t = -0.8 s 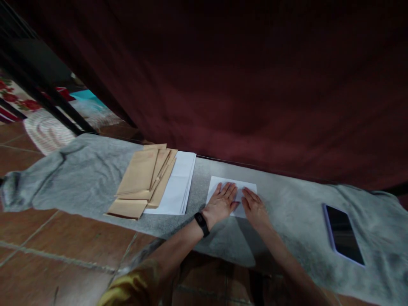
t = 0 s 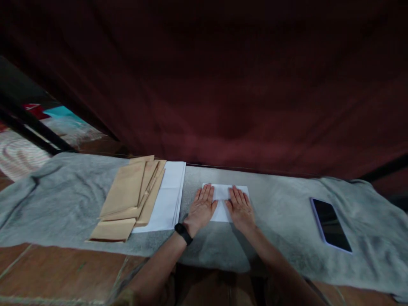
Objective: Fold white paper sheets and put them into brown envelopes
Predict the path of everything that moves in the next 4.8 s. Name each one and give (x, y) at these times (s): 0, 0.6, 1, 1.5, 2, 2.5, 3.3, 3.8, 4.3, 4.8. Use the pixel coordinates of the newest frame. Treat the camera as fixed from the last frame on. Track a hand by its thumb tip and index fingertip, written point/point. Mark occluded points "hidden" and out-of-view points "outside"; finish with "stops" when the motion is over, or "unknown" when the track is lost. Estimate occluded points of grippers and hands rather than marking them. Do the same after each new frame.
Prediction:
left hand: (216, 202)/(214, 189) (225, 209)/(228, 194) (221, 208)/(223, 193) (215, 207)/(214, 192) (233, 234)/(232, 214) (238, 249)/(234, 223) (217, 228)/(219, 212) (227, 209)/(227, 197) (229, 207)/(230, 193) (229, 212)/(230, 198)
right hand: (228, 202)/(230, 190) (231, 203)/(232, 189) (227, 209)/(228, 195) (236, 207)/(238, 194) (225, 202)/(223, 192) (225, 196)/(224, 187) (225, 226)/(222, 209) (220, 236)/(221, 217) (234, 199)/(229, 190) (229, 202)/(229, 190)

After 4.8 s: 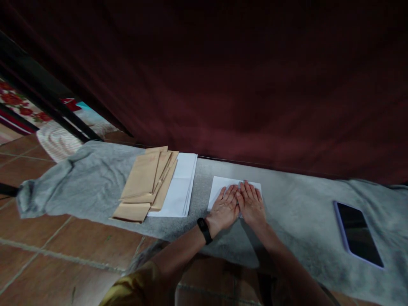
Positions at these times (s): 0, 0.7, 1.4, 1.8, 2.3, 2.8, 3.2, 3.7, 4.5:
left hand: (239, 206)/(240, 193) (222, 196)/(220, 182) (231, 199)/(232, 184) (228, 197)/(224, 182) (234, 198)/(233, 184) (232, 197)/(231, 183) (233, 194)/(231, 182) (230, 192)/(228, 179) (233, 198)/(235, 185)
right hand: (239, 197)/(240, 185) (248, 198)/(255, 185) (238, 200)/(240, 187) (243, 200)/(248, 187) (244, 200)/(248, 187) (243, 201)/(248, 187) (243, 201)/(247, 187) (246, 199)/(252, 186) (242, 198)/(243, 185)

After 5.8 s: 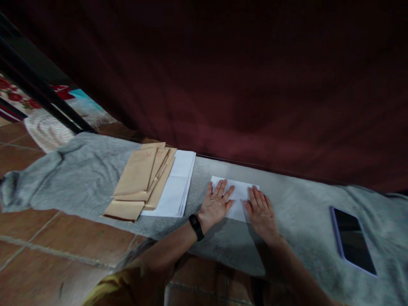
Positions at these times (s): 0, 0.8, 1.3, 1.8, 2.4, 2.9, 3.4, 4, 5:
left hand: (233, 202)/(234, 187) (233, 201)/(235, 187) (235, 203)/(236, 189) (233, 202)/(236, 188) (219, 194)/(217, 181) (231, 202)/(235, 188) (230, 199)/(231, 185) (218, 192)/(214, 179) (232, 197)/(234, 184)
right hand: (247, 205)/(249, 190) (238, 202)/(238, 189) (246, 203)/(247, 189) (245, 201)/(248, 186) (244, 203)/(249, 189) (244, 201)/(245, 188) (239, 203)/(241, 190) (256, 204)/(261, 192) (240, 197)/(240, 185)

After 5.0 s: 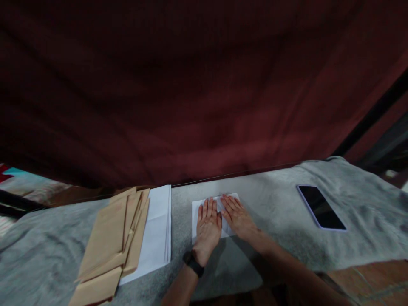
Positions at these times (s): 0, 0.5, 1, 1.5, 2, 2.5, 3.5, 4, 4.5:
folded white paper sheet: (217, 216) (217, 216) (215, 216) (215, 209) (230, 202) (217, 217) stops
left hand: (216, 215)/(215, 202) (202, 212)/(198, 201) (198, 213)/(192, 203) (194, 205)/(196, 199) (215, 220)/(211, 208) (193, 220)/(187, 197) (225, 231)/(224, 212) (217, 227)/(214, 211) (204, 222)/(198, 208)
right hand: (224, 212)/(221, 200) (228, 209)/(228, 196) (228, 208)/(229, 195) (219, 225)/(212, 207) (243, 198)/(235, 195) unknown

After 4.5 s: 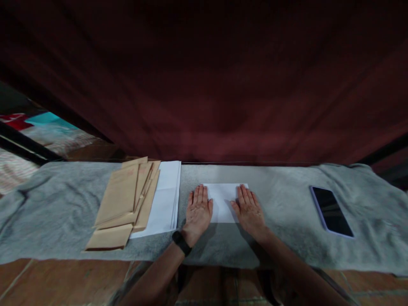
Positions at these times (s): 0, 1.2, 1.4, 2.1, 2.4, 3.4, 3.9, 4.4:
left hand: (209, 201)/(205, 188) (215, 209)/(212, 193) (211, 209)/(206, 193) (221, 224)/(222, 205) (216, 221)/(212, 202) (222, 204)/(225, 189) (217, 198)/(213, 185) (209, 200)/(204, 187)
right hand: (233, 203)/(238, 189) (239, 208)/(241, 192) (240, 208)/(245, 192) (227, 224)/(230, 204) (236, 220)/(241, 200) (225, 202)/(225, 190) (228, 198)/(232, 185) (237, 198)/(244, 185)

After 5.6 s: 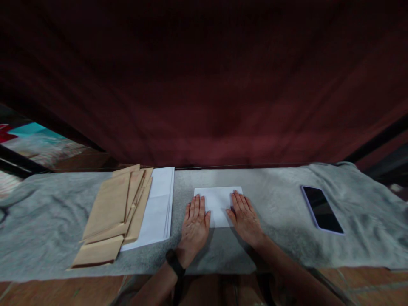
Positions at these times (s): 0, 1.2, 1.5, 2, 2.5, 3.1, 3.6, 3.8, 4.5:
folded white paper sheet: (219, 207) (219, 206) (219, 206) (219, 207) (217, 207) (215, 201) (216, 199) (221, 201) (221, 204)
left hand: (207, 215)/(204, 198) (215, 218)/(213, 201) (208, 212)/(203, 196) (198, 196)/(194, 185) (197, 199)/(192, 197) (195, 208)/(191, 195) (200, 205)/(197, 210) (202, 204)/(200, 210) (224, 217)/(225, 201)
right hand: (228, 212)/(232, 195) (225, 217)/(226, 200) (226, 216)/(227, 199) (226, 216)/(228, 199) (232, 216)/(225, 202) (238, 209)/(223, 199) (230, 211)/(226, 211) (235, 207)/(234, 207) (228, 215)/(227, 197)

